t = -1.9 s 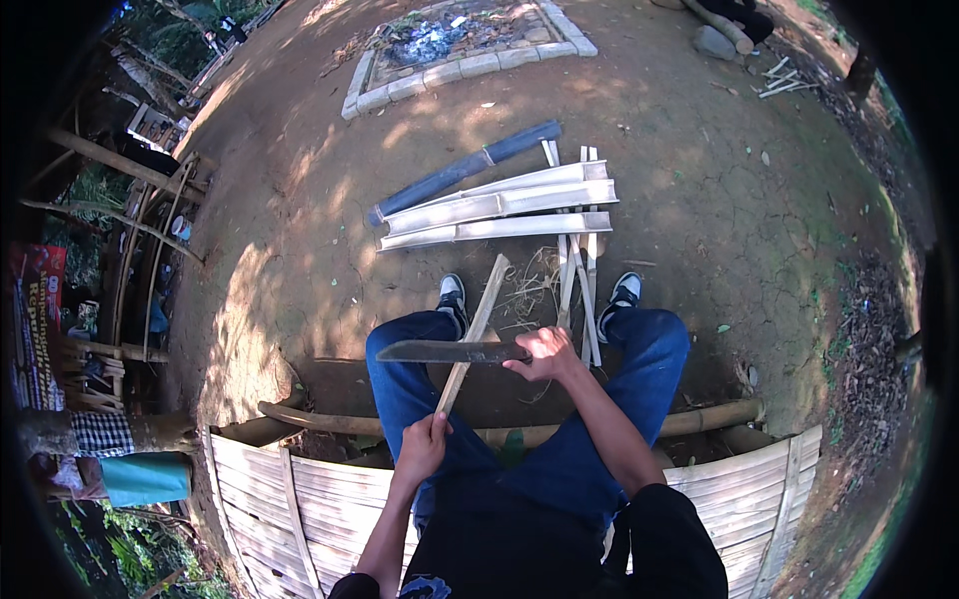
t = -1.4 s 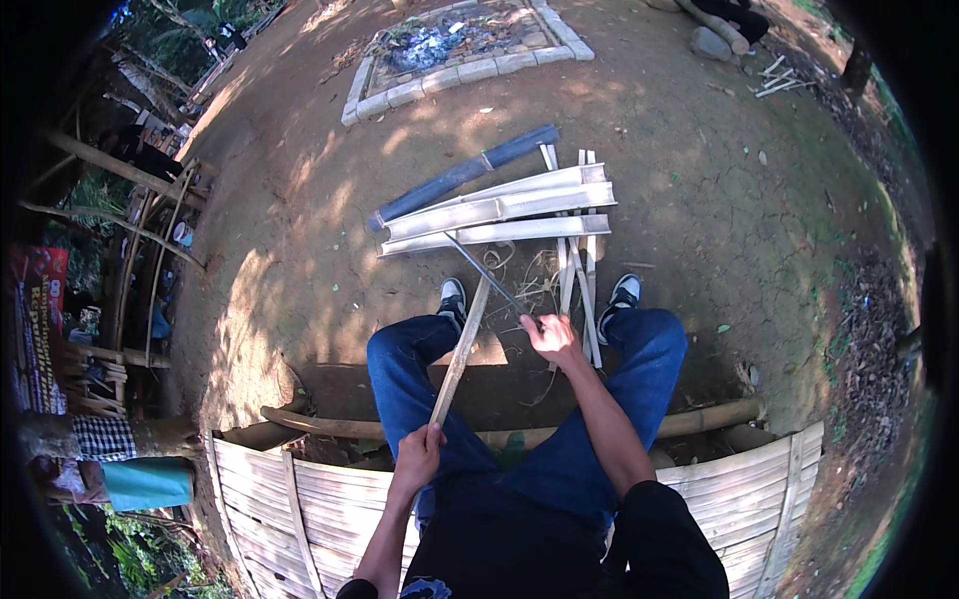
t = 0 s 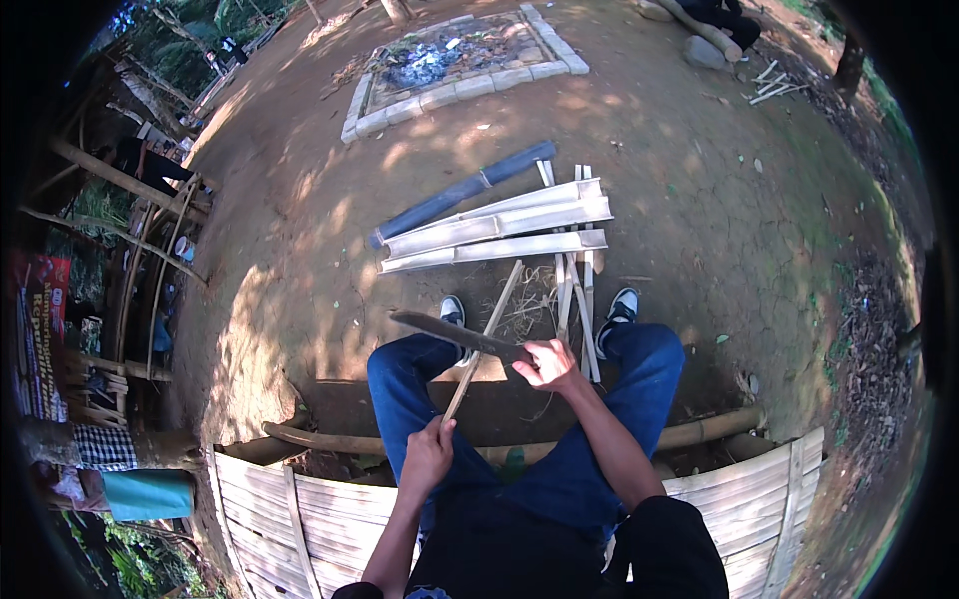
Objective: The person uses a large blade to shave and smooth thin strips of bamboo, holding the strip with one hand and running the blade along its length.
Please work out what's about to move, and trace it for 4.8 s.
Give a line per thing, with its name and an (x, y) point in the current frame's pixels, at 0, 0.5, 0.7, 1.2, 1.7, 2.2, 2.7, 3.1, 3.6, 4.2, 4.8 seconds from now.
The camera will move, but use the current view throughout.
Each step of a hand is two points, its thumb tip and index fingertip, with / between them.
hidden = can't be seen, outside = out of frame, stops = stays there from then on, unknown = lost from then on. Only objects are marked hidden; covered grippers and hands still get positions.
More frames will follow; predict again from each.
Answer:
machete with wooden handle: (475, 340) (480, 327) (503, 295) (526, 278) (526, 285) (443, 396) (556, 275) (469, 339) (527, 281) (496, 306) (456, 385)
long flat bamboo strip: (478, 352) (466, 357) (467, 367) (477, 364) (460, 354) (452, 332) (415, 339) (453, 345) (454, 371) (449, 383) (444, 383)
left hand: (450, 418)/(447, 429) (438, 427)/(435, 436) (439, 433)/(434, 444) (446, 436)/(444, 445) (441, 417)/(442, 425) (431, 401)/(448, 422) (394, 416)/(418, 433) (430, 410)/(448, 425) (421, 433)/(443, 454) (427, 422)/(442, 451) (426, 424)/(433, 452)
right hand: (512, 362)/(526, 352) (515, 351)/(533, 346) (523, 339)/(536, 336) (543, 317)/(553, 337) (537, 337)/(536, 341) (482, 408)/(506, 388) (561, 302)/(567, 330) (506, 370)/(523, 363) (538, 312)/(549, 332) (521, 348)/(531, 346) (493, 397)/(513, 378)

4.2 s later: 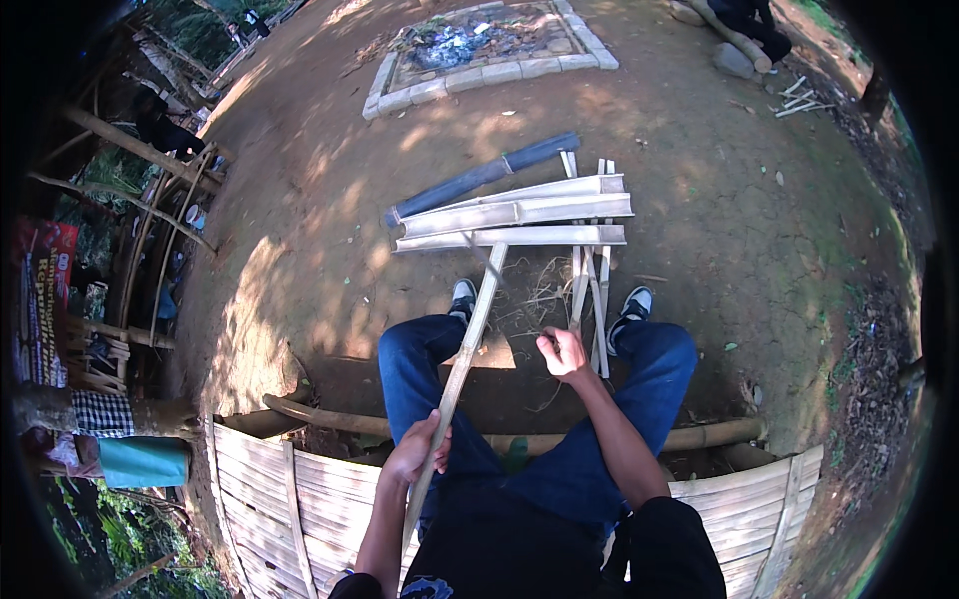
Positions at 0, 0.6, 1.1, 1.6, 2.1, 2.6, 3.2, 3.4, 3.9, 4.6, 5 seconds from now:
machete with wooden handle: (512, 294) (466, 370) (614, 271) (594, 278) (584, 277) (534, 291) (522, 304) (485, 340) (494, 320) (498, 292) (536, 279)
long flat bamboo strip: (460, 368) (455, 368) (449, 381) (468, 384) (485, 364) (477, 355) (477, 347) (472, 343) (469, 336) (457, 329) (471, 339)
left hand: (435, 407)/(448, 437) (434, 409)/(439, 438) (422, 436)/(423, 472) (435, 421)/(433, 459) (435, 410)/(433, 450) (424, 409)/(422, 448) (431, 401)/(432, 440) (428, 395)/(430, 437) (432, 390)/(438, 430) (424, 393)/(425, 418) (431, 402)/(432, 431)
right hand: (535, 338)/(545, 337) (503, 386)/(524, 367) (609, 287)/(592, 317) (590, 306)/(555, 313) (590, 305)/(552, 308) (565, 326)/(522, 360) (550, 329)/(508, 365) (530, 355)/(499, 396) (530, 351)/(509, 375) (524, 326)/(541, 329) (554, 329)/(555, 331)

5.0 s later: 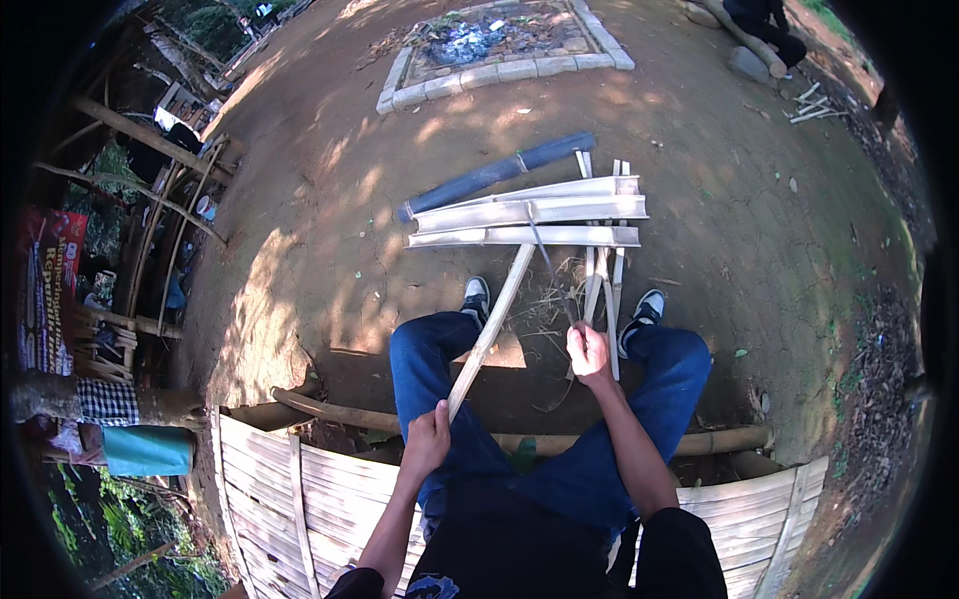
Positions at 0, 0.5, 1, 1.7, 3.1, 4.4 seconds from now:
machete with wooden handle: (553, 280) (502, 327) (591, 257) (621, 282) (475, 347) (461, 373)
long flat bamboo strip: (485, 338) (486, 340) (466, 339) (521, 373) (497, 335) (476, 317)
left hand: (443, 400)/(442, 430) (454, 413)/(449, 438) (439, 415)/(437, 441) (479, 430)/(466, 445) (477, 406)/(461, 425) (453, 396)/(452, 408)
right hand: (569, 331)/(569, 333) (540, 356)/(559, 348) (595, 307)/(588, 327) (583, 311)/(581, 312) (513, 375)/(532, 362) (503, 395)/(528, 379)

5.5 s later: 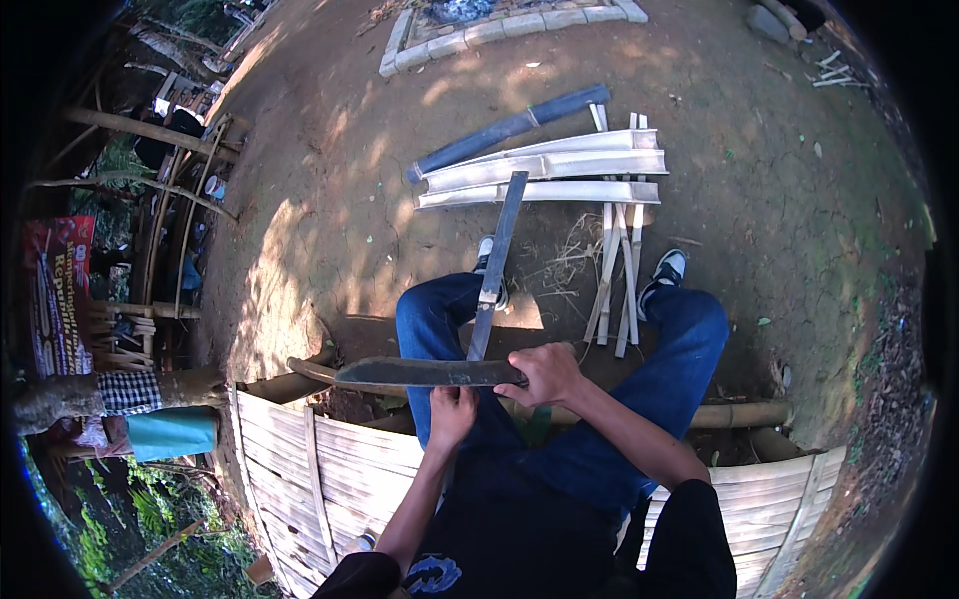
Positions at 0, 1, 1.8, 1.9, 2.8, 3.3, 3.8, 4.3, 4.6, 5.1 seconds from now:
machete with wooden handle: (450, 373) (480, 329) (570, 207) (584, 219) (488, 323) (646, 224) (507, 284) (553, 242) (678, 247) (549, 267)
long flat bamboo strip: (491, 285) (489, 280) (491, 300) (505, 290) (523, 291) (461, 361) (498, 329) (472, 311) (446, 356) (486, 288)
left hand: (472, 375)/(473, 383) (463, 365)/(466, 392) (459, 386)/(461, 415) (465, 379)/(464, 406) (483, 376)/(468, 391) (441, 397)/(432, 411) (478, 369)/(465, 378) (442, 384)/(432, 394) (434, 388)/(424, 395) (465, 365)/(458, 381)
right hand: (495, 392)/(524, 371) (523, 357)/(550, 345) (584, 266)/(592, 283) (593, 271)/(595, 297) (530, 347)/(562, 339) (641, 253)/(626, 283) (540, 325)/(557, 325) (571, 290)/(590, 297) (674, 259)/(647, 284) (557, 318)/(566, 316)

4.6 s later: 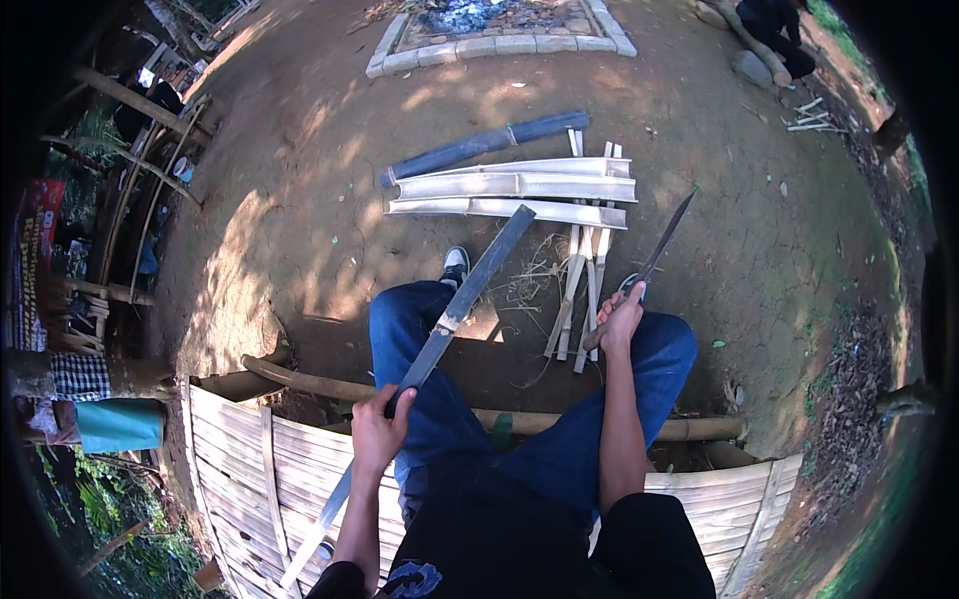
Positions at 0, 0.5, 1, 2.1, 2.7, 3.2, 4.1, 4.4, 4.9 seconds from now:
machete with wooden handle: (649, 270) (530, 279) (493, 279) (463, 297) (433, 356) (571, 243) (449, 357) (581, 233) (475, 304)
long flat bamboo strip: (427, 358) (471, 293) (495, 309) (488, 315) (490, 282) (468, 320) (495, 261) (475, 261) (504, 249)
left hand: (414, 389)/(402, 396) (446, 368)/(436, 384) (473, 366)/(461, 375) (442, 381)/(438, 398) (447, 366)/(441, 371) (424, 389)/(420, 407) (438, 365)/(444, 389) (415, 380)/(427, 409) (440, 361)/(449, 388)
right hand: (644, 281)/(617, 302) (535, 328)/(542, 327) (475, 359)/(481, 357) (494, 351)/(497, 356) (472, 379)/(505, 365) (570, 293)/(573, 311) (486, 371)/(516, 351) (578, 275)/(584, 295) (515, 343)/(532, 337)

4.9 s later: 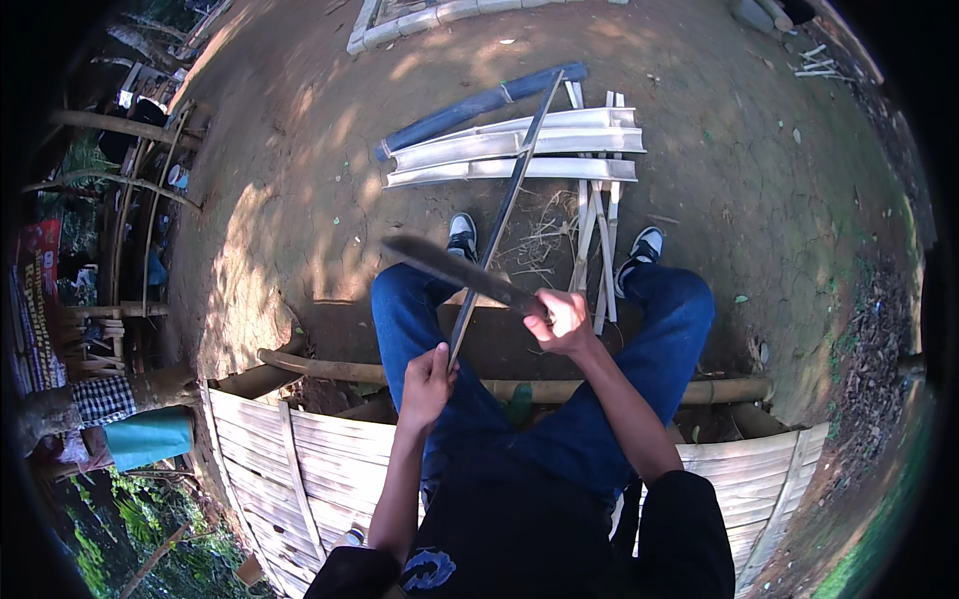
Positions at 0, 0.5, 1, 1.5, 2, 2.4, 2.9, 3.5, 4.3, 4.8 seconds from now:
machete with wooden handle: (477, 279) (486, 248) (634, 190) (453, 317) (605, 203) (621, 213) (447, 324) (618, 188) (437, 343) (546, 209)
long flat bamboo strip: (502, 216) (490, 226) (520, 256) (498, 210) (505, 291) (518, 246) (512, 224) (493, 309) (475, 284) (456, 327)
left hand: (444, 343)/(456, 371) (435, 354)/(447, 385) (435, 380)/(442, 412) (434, 354)/(442, 393) (423, 414)/(423, 438) (461, 367)/(457, 392) (450, 346)/(454, 372) (428, 397)/(424, 409) (436, 359)/(434, 356) (416, 389)/(410, 379)
right hand: (523, 317)/(541, 309) (521, 290)/(547, 286) (621, 241)/(605, 268) (497, 338)/(519, 321) (597, 232)/(593, 263) (613, 243)/(591, 267) (494, 345)/(514, 327) (606, 229)/(601, 259) (483, 364)/(508, 338) (562, 253)/(579, 273)

